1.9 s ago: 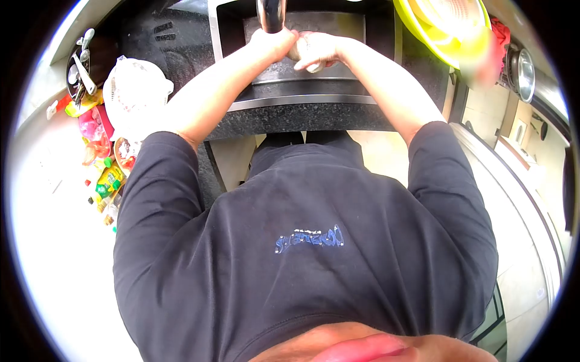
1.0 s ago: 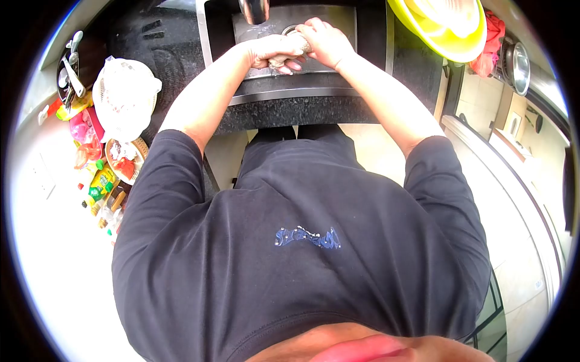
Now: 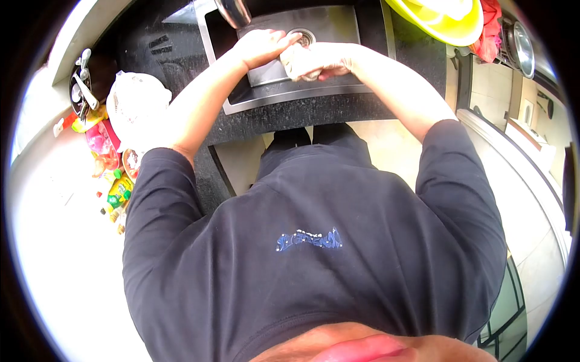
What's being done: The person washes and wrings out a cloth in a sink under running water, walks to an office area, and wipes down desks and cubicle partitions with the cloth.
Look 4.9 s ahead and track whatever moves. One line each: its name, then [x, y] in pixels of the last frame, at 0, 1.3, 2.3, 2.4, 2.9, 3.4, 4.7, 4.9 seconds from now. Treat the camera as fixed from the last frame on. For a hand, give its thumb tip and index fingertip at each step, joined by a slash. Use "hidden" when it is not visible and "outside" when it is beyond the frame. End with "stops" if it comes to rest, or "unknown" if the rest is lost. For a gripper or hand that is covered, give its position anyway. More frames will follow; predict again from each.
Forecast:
beige cleaning cloth: [295, 60] [295, 50] [305, 55] [304, 50] [304, 64] [348, 82] [401, 293] [406, 291]
left hand: [279, 47]/[296, 35] [286, 58]/[284, 46] [298, 54]/[296, 52] [299, 52]/[295, 51] [290, 77]/[291, 68] [338, 103]/[348, 91] [402, 292]/[406, 296] [411, 291]/[411, 293]
right hand: [299, 73]/[297, 71] [299, 54]/[302, 40] [309, 67]/[308, 55] [310, 62]/[309, 49] [314, 67]/[312, 61] [361, 106]/[365, 92] [395, 295]/[397, 288] [402, 293]/[403, 288]

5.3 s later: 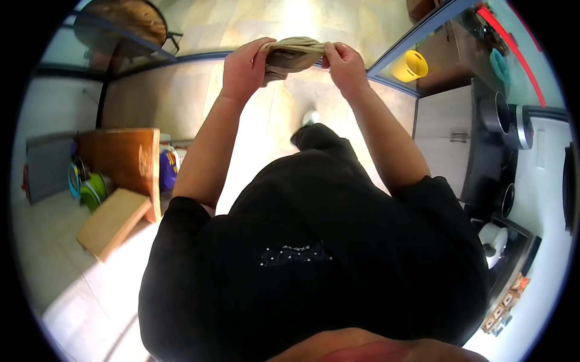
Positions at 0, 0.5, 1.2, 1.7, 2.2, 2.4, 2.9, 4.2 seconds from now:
beige cleaning cloth: [292, 55] outside outside outside outside hidden hidden hidden
left hand: [264, 46]/[270, 40] outside outside outside unknown
right hand: [323, 43]/[318, 56] outside outside outside outside outside unknown

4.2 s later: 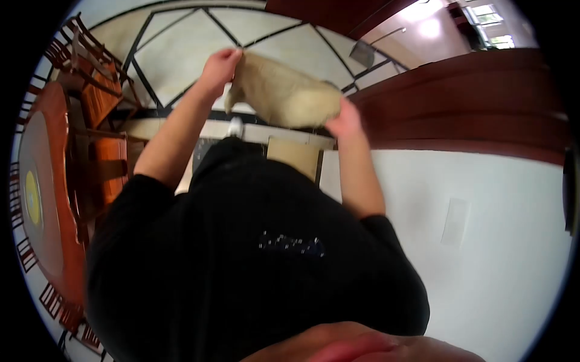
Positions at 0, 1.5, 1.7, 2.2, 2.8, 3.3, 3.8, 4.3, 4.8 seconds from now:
beige cleaning cloth: [283, 91] [418, 2] [435, 15] [440, 52] [449, 51] [445, 34] [434, 13] [436, 9] [459, 36]
left hand: [241, 50]/[246, 56] outside [432, 4]/[434, 13] [445, 46]/[443, 50] [453, 48]/[452, 51] [445, 29]/[444, 31] [433, 11]/[431, 10] [434, 6]/[433, 5] [460, 32]/[460, 32]
right hand: [337, 94]/[325, 88] [435, 11]/[431, 9] [455, 20]/[450, 16] [449, 61]/[444, 58] [456, 60]/[453, 59] [450, 37]/[451, 38] [438, 18]/[438, 16] [438, 13]/[438, 13] [462, 42]/[461, 43]

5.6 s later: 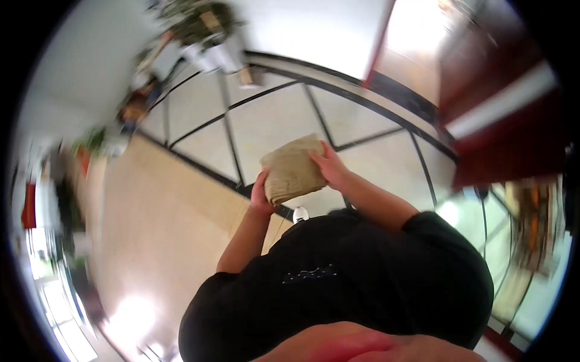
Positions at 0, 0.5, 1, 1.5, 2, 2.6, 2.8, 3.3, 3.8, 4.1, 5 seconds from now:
beige cleaning cloth: [294, 168] [403, 108] [448, 61] [469, 51] [451, 28] outside outside outside outside outside outside
left hand: [267, 169]/[280, 163] [395, 95]/[398, 102] [439, 58]/[439, 56] [439, 27]/[439, 30] [424, 9]/[425, 12] outside outside outside outside outside outside
right hand: [310, 153]/[309, 146] [424, 108]/[414, 103] [469, 69]/[454, 59] [480, 56]/[473, 52] [457, 28]/[449, 25] outside outside outside outside stops

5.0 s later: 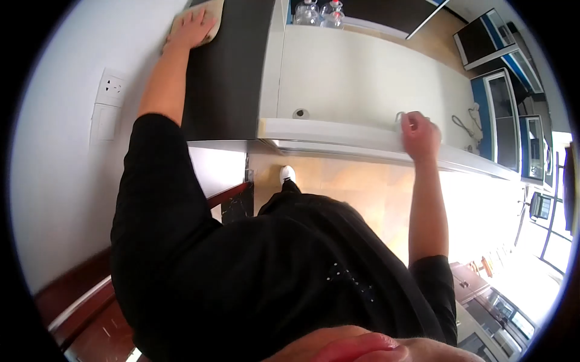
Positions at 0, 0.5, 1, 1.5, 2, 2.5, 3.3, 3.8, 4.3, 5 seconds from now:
beige cleaning cloth: [196, 24] [201, 98] [240, 69] outside outside outside [203, 95] [202, 15] [211, 10] [220, 4]
left hand: [203, 31]/[211, 18] [231, 100]/[208, 78] [266, 74]/[249, 47] outside outside outside [230, 87]/[201, 70] [217, 8]/[207, 1] outside [233, 6]/outside

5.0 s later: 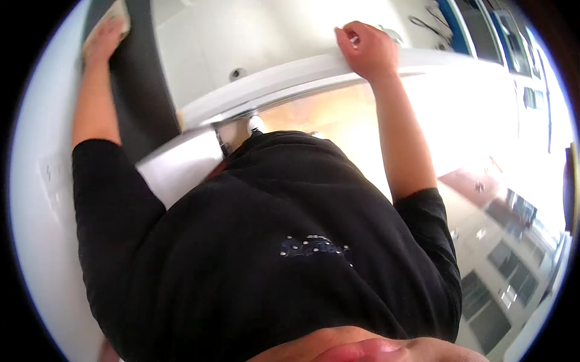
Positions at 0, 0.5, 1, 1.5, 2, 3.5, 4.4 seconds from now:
beige cleaning cloth: [107, 29] [151, 130] [149, 121] [147, 114] [266, 76] [396, 47] [487, 59]
left hand: [118, 23]/[108, 18] [174, 127]/[140, 107] [171, 144]/[144, 114] [168, 141]/[147, 114] [284, 92]/[260, 56] [394, 71]/[408, 42] [480, 77]/[491, 56]
right hand: [338, 32]/[347, 35] [333, 37]/[341, 37] [315, 46]/[324, 30] [178, 138]/[150, 122] [294, 82]/[274, 62] [405, 78]/[407, 46] [488, 79]/[492, 65]

